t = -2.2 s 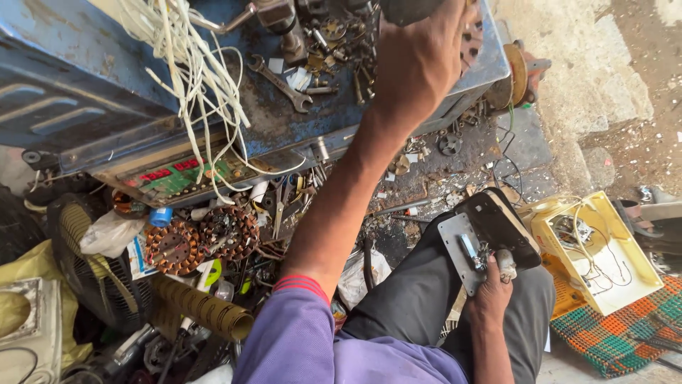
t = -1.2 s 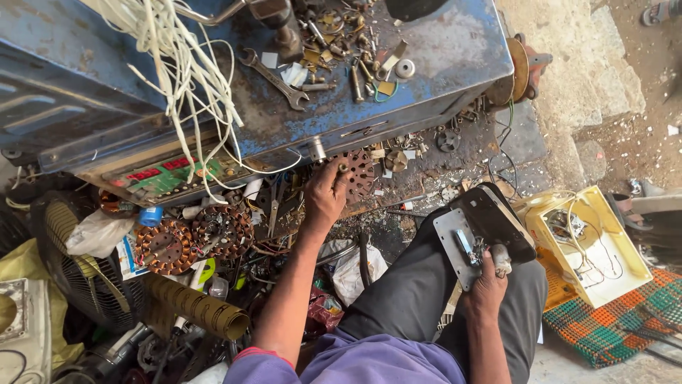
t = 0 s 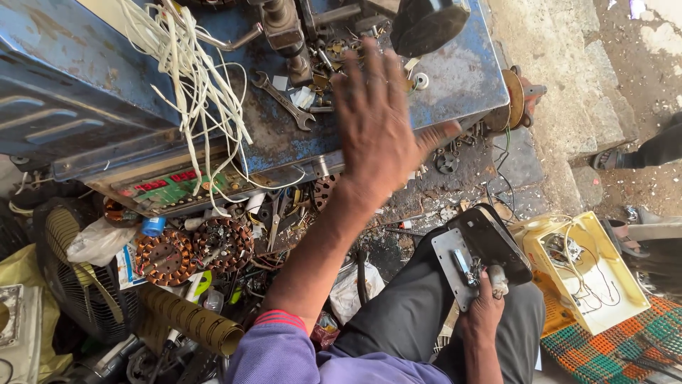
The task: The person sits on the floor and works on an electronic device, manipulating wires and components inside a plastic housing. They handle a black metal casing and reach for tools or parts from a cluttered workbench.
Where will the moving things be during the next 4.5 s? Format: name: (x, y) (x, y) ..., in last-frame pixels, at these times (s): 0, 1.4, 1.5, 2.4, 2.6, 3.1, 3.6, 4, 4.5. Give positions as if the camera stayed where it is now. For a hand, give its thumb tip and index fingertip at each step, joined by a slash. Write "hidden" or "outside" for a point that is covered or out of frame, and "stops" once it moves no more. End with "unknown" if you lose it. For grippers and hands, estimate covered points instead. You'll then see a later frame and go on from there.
bundle of white wire sleeves: (194, 77) (194, 77) (194, 77) (197, 84) (184, 87) (180, 108) stops
left hand: (450, 128)/(380, 55) (443, 127)/(376, 63) (452, 122)/(387, 56) (273, 119)/(234, 84) (249, 115)/(220, 81) (300, 110)/(303, 97) (353, 88)/(360, 65) (362, 85)/(357, 44) (363, 68)/(351, 40)

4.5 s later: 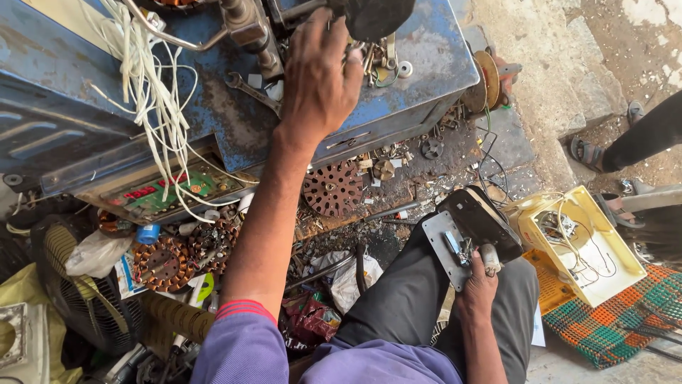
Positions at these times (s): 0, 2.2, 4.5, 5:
black metal casing with plate and wired components: (471, 235) (471, 228) (475, 222) (479, 223)
right hand: (476, 253)/(481, 242) (477, 245)/(479, 236) (479, 238)/(479, 232) (483, 238)/(483, 232)

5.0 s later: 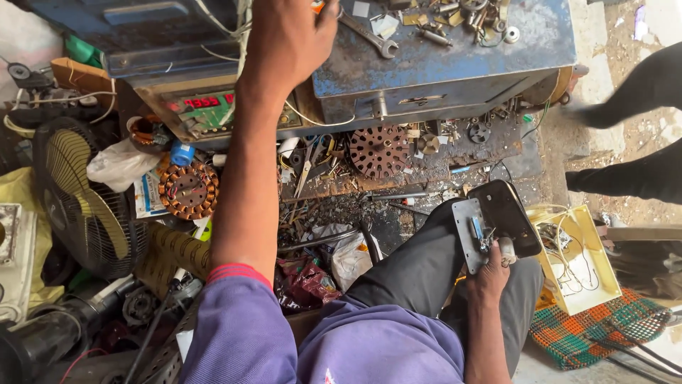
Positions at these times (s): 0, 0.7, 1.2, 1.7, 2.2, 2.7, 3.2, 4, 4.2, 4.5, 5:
black metal casing with plate and wired components: (494, 225) (497, 228) (494, 228) (498, 228) (492, 228) (485, 223) (471, 217) (453, 221) (465, 227) stops
bare rusty slotted stator core: (378, 149) (378, 149) (378, 149) (378, 149) (395, 165) hidden hidden hidden hidden hidden hidden
orange and white matchbox: (318, 5) (301, 5) hidden hidden hidden hidden hidden hidden hidden hidden hidden
left hand: (329, 11)/(323, 4) (416, 61)/(419, 45) (429, 245)/(433, 237) (386, 172)/(374, 150) (399, 158)/(390, 158) (506, 146)/(494, 132) (396, 154)/(391, 143) (452, 235)/(468, 223) (445, 250)/(461, 244) (452, 246)/(465, 240) (460, 252)/(471, 249)
right hand: (497, 240)/(497, 234) (499, 243)/(502, 235) (498, 247)/(501, 239) (498, 249)/(501, 242) (493, 248)/(495, 243) (486, 246)/(490, 239) (478, 242)/(485, 233) (463, 252)/(471, 245) (461, 260)/(473, 251) (458, 271)/(477, 252) (451, 273)/(480, 251)

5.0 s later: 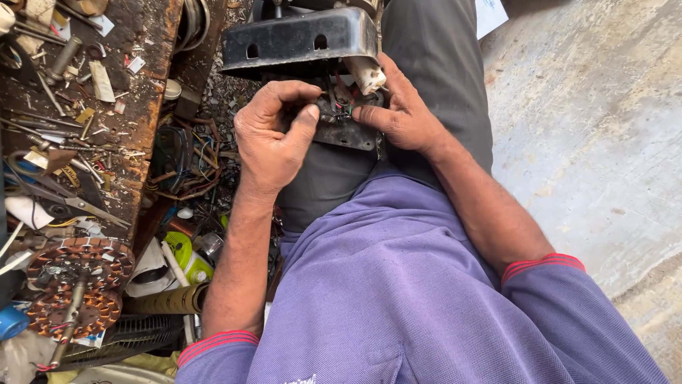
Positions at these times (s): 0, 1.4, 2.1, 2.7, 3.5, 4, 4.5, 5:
black metal casing with plate and wired components: (307, 64) (335, 49) stops
left hand: (316, 107)/(317, 91) (161, 80)/(72, 63) (175, 51)/(93, 25) (103, 90)/(82, 81) (131, 63)/(89, 40) unknown
right hand: (356, 114)/(359, 47) (369, 104)/(360, 52) stops

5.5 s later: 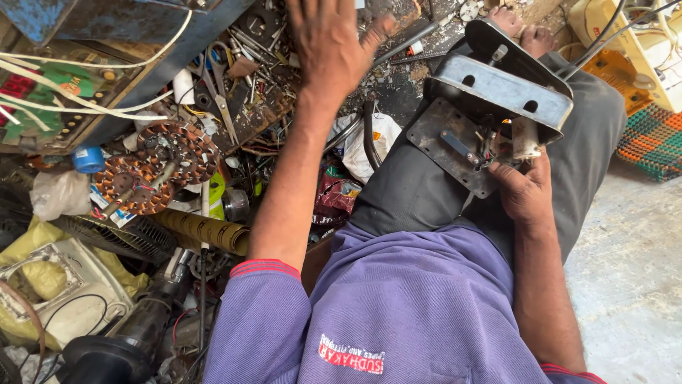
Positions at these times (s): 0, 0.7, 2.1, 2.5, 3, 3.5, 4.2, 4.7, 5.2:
black metal casing with plate and wired components: (491, 106) (494, 106) (501, 103) (503, 102) (503, 97) (504, 89) (499, 78) (496, 74) (497, 83)
dark copper-wound stator with shaft: (178, 153) (178, 153) (178, 153) (178, 153) (178, 153) (178, 153) (178, 153) (172, 147) (219, 174)
left hand: (394, 26)/outside (318, 43)/(280, 1) (281, 27)/outside (288, 34)/(289, 7) (237, 46)/(242, 35) (269, 83)/(260, 73) (168, 136)/(148, 128) (176, 156)/(172, 156) (216, 167)/(218, 169)
right hand: (493, 168)/(510, 122) (493, 167)/(507, 125) (500, 168)/(518, 122) (500, 165)/(517, 121) (502, 162)/(520, 118) (505, 154)/(519, 114) (510, 147)/(525, 96) (504, 141)/(511, 97) (509, 142)/(516, 103)

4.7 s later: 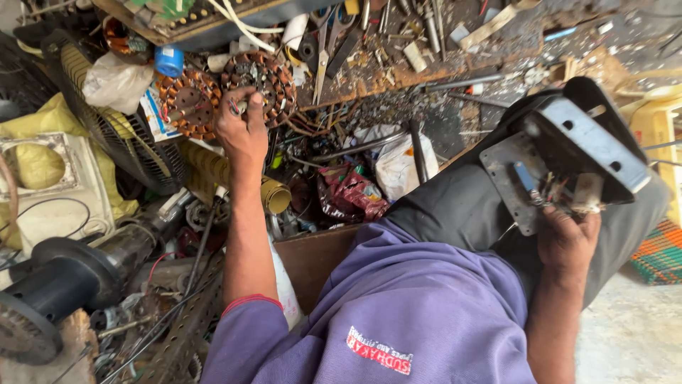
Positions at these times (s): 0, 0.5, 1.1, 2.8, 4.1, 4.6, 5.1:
black metal casing with plate and wired components: (565, 156) (555, 164) (561, 156) (565, 168) (570, 172) stops
dark copper-wound stator with shaft: (259, 87) (315, 128) (314, 260) hidden (321, 279) stops
left hand: (257, 97)/(251, 95) (313, 121)/(306, 124) (312, 272)/(314, 271) (459, 33)/(473, 0) (381, 94)/(343, 36) unknown
right hand: (548, 212)/(568, 179) (547, 216)/(564, 187) (547, 209)/(565, 176) (548, 217)/(571, 183) (550, 224)/(571, 191) (550, 227)/(571, 193) (556, 227)/(579, 191)

